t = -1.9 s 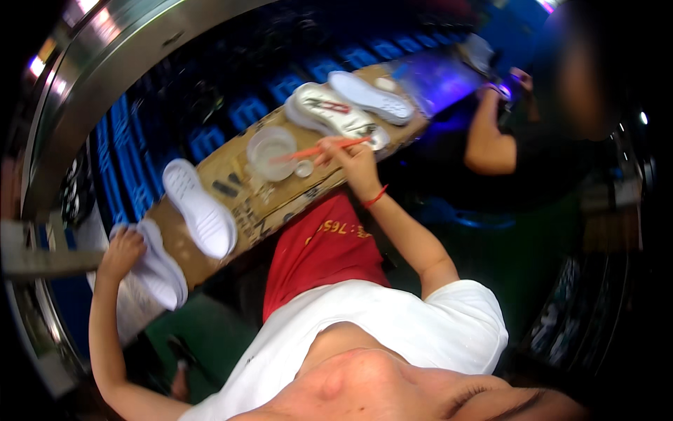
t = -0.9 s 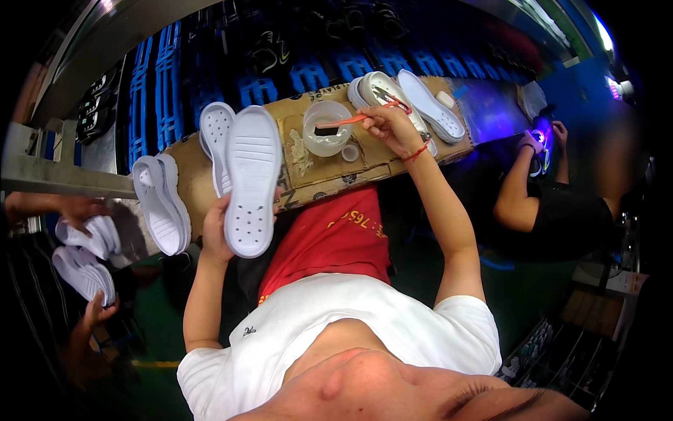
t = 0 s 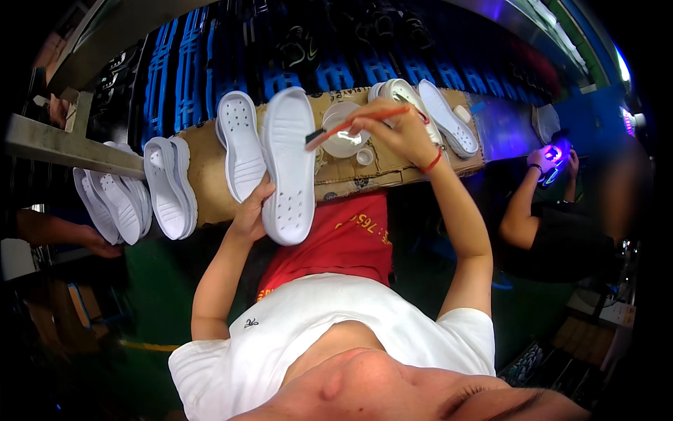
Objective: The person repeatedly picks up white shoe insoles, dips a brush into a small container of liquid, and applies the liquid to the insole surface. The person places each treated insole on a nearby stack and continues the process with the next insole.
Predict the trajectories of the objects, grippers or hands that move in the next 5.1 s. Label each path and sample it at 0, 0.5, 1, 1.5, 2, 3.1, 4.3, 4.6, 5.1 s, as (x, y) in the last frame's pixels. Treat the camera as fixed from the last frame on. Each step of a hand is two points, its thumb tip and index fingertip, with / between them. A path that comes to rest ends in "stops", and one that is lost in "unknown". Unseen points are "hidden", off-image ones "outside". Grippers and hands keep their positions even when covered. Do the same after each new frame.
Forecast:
orange-handled brush: (355, 123) (356, 154) (268, 149) (356, 146) (431, 176) (373, 116) (366, 94) (352, 159) (315, 177)
white shoe sole: (289, 165) (253, 180) (249, 183) (256, 184) (305, 44) hidden hidden hidden hidden
white shoe sole: (242, 145) (242, 145) (242, 145) (242, 145) (242, 145) (244, 107) (287, 172) (273, 144) (247, 174)
left hand: (274, 181)/(299, 165) (293, 189)/(267, 141) (285, 186)/(258, 143) (288, 187)/(264, 144) (339, 81)/(345, 39) (225, 143)/(219, 107) (260, 179)/(297, 172) (279, 185)/(285, 146) (286, 188)/(257, 138)
right hand: (360, 124)/(353, 120) (360, 151)/(354, 149) (276, 153)/(266, 146) (363, 143)/(357, 139) (456, 186)/(435, 173) (376, 112)/(372, 114) (370, 90)/(365, 87) (359, 156)/(351, 152) (328, 167)/(316, 165)

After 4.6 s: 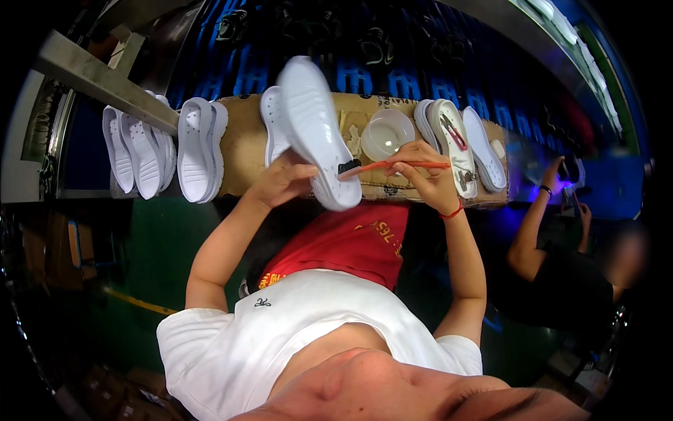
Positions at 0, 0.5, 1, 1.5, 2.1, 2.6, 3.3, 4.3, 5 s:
orange-handled brush: (391, 165) (354, 173) (396, 123) (399, 173) (430, 185) (410, 155) (415, 128) (431, 138) (431, 137)
white shoe sole: (318, 132) (291, 154) (281, 147) (350, 105) hidden hidden hidden hidden hidden
white shoe sole: (196, 149) (196, 149) (196, 149) (196, 149) (196, 149) (191, 154) (298, 129) (300, 158) (303, 160)
left hand: (315, 173)/(327, 137) (323, 177)/(306, 121) (313, 171)/(297, 123) (354, 131)/(369, 79) (278, 78)/(304, 75) (203, 135)/(210, 135) (274, 160)/(293, 131) (280, 159)/(314, 157) (283, 164)/(316, 162)
right hand: (398, 164)/(391, 158) (369, 167)/(357, 162) (399, 124)/(394, 118) (425, 176)/(410, 163) (445, 187)/(436, 179) (423, 153)/(414, 149) (418, 123)/(414, 125) (441, 131)/(434, 130) (442, 131)/(431, 129)

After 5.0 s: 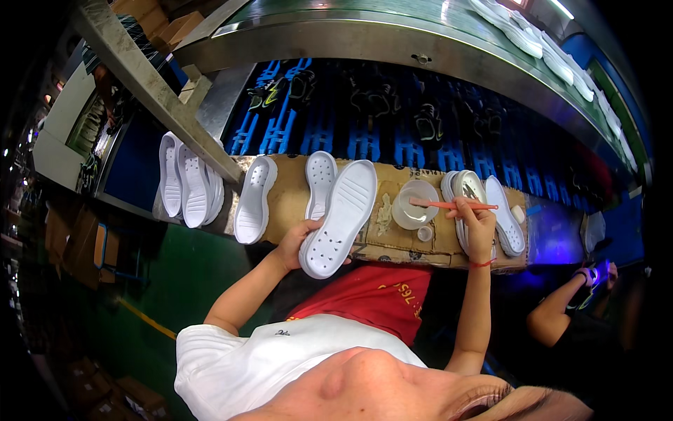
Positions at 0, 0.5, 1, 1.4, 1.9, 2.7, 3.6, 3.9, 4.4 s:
orange-handled brush: (452, 205) (459, 202) (423, 185) (390, 189) (440, 196) (422, 231) (430, 232) (427, 229) (453, 212)
white shoe sole: (341, 218) (339, 221) (350, 234) (356, 240) (357, 231) (350, 212) (336, 215) (333, 219) (322, 218)
left hand: (322, 221)/(350, 223) (319, 224)/(351, 225) (320, 231)/(356, 244) (334, 232)/(365, 251) (337, 230)/(367, 241) (341, 232)/(355, 207) (338, 243)/(349, 217) (336, 245)/(344, 221) (324, 238)/(331, 217)
right hand: (462, 199)/(453, 198) (472, 198)/(463, 197) (432, 181)/(423, 181) (391, 193)/(387, 188) (445, 197)/(441, 192) (429, 229)/(422, 224) (440, 230)/(433, 225) (437, 225)/(430, 223) (462, 209)/(456, 206)

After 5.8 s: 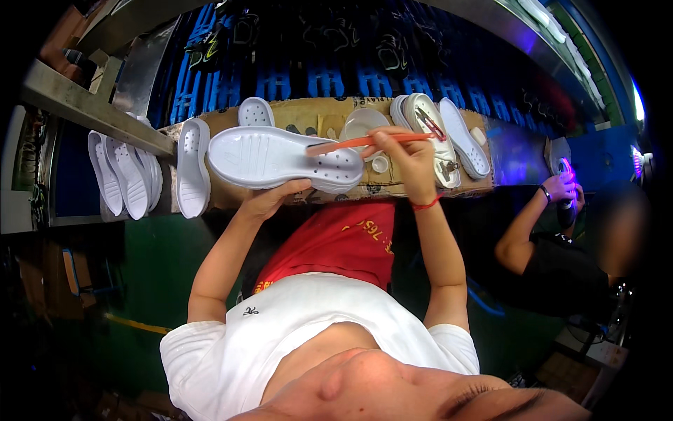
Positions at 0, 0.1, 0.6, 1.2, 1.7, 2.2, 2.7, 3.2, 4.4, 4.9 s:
orange-handled brush: (368, 141) (351, 142) (384, 152) (285, 144) (368, 141) (434, 179) (438, 185) (403, 139) (381, 126) (362, 103)
white shoe sole: (285, 160) (290, 160) (277, 170) (262, 169) (265, 170) (330, 95) hidden hidden hidden hidden
white shoe sole: (256, 114) (256, 114) (256, 114) (256, 114) (256, 114) (256, 114) (256, 114) (262, 151) (301, 175) (313, 177)
left hand: (306, 185)/(301, 151) (311, 186)/(307, 150) (309, 179)/(293, 139) (296, 173)/(275, 129) (298, 173)/(279, 128) (330, 128)/(355, 71) (359, 89)/(399, 93) (249, 141)/(272, 129) (271, 172)/(308, 181) (280, 172)/(319, 188)
right hand: (381, 135)/(370, 132) (360, 141)/(351, 135) (388, 151)/(384, 148) (293, 148)/(285, 144) (373, 141)/(369, 136) (448, 187)/(439, 175) (454, 190)/(447, 180) (416, 139)/(408, 135) (397, 118)/(384, 120) (364, 107)/(358, 100)

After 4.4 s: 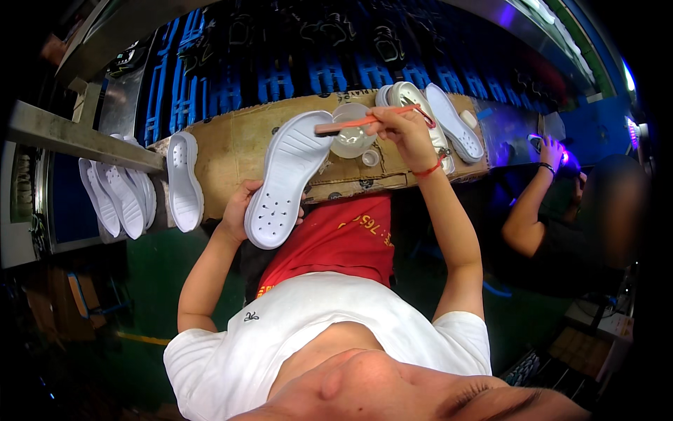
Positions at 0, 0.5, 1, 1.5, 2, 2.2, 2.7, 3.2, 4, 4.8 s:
orange-handled brush: (366, 120) (343, 100) (369, 143) (368, 158) (274, 153) (296, 125) (342, 159) (405, 151) (402, 170) (377, 174)
white shoe sole: (288, 179) (300, 181) (302, 159) (269, 165) (248, 178) (244, 174) (249, 183) (270, 92) hidden hidden
left hand: (260, 178)/(299, 183) (268, 177)/(309, 190) (280, 175)/(303, 160) (300, 193)/(285, 142) (288, 188)/(264, 142) (279, 195)/(256, 152) (286, 190)/(257, 148) (318, 137)/(315, 71) (181, 185)/(155, 180) (104, 226)/(114, 214)
right hand: (381, 110)/(368, 113) (345, 103)/(339, 97) (373, 145)/(367, 141) (374, 156)/(368, 153) (281, 155)/(274, 147) (304, 121)/(298, 119) (349, 157)/(341, 156) (428, 158)/(411, 145) (421, 172)/(409, 165) (390, 173)/(379, 167)

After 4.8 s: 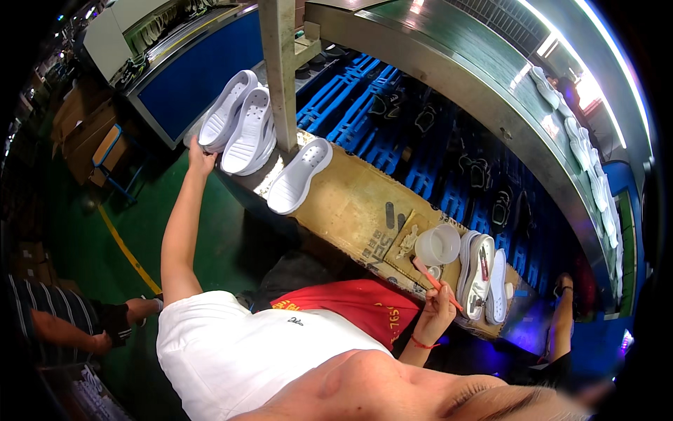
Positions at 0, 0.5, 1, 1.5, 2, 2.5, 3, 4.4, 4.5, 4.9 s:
orange-handled brush: (437, 284) (428, 283) (425, 283) (425, 284) (431, 283) (466, 255) (461, 250) (449, 259) (449, 265) (434, 260)
white shoe sole: (299, 176) (299, 176) (299, 176) (299, 176) (299, 176) (295, 177) (344, 179) (403, 221) (391, 209) (382, 228)
stack of white shoe soles: (250, 132) (252, 129) (235, 167) (387, 183) (398, 195) (430, 200) stops
left hand: (196, 133)/(209, 135) (243, 153)/(243, 150) (206, 205)/(210, 195) (343, 209)/(345, 200) (336, 206)/(333, 194) (301, 168)/(306, 169) (331, 198)/(337, 175) (389, 236)/(402, 221) (385, 241)/(397, 216) (396, 249)/(412, 205)
right hand: (447, 288)/(442, 281) (439, 289)/(433, 280) (435, 285)/(429, 279) (436, 288)/(430, 282) (441, 286)/(435, 280) (472, 255)/(468, 250) (465, 248)/(461, 247) (450, 263)/(447, 257) (450, 268)/(449, 262) (440, 263)/(434, 257)

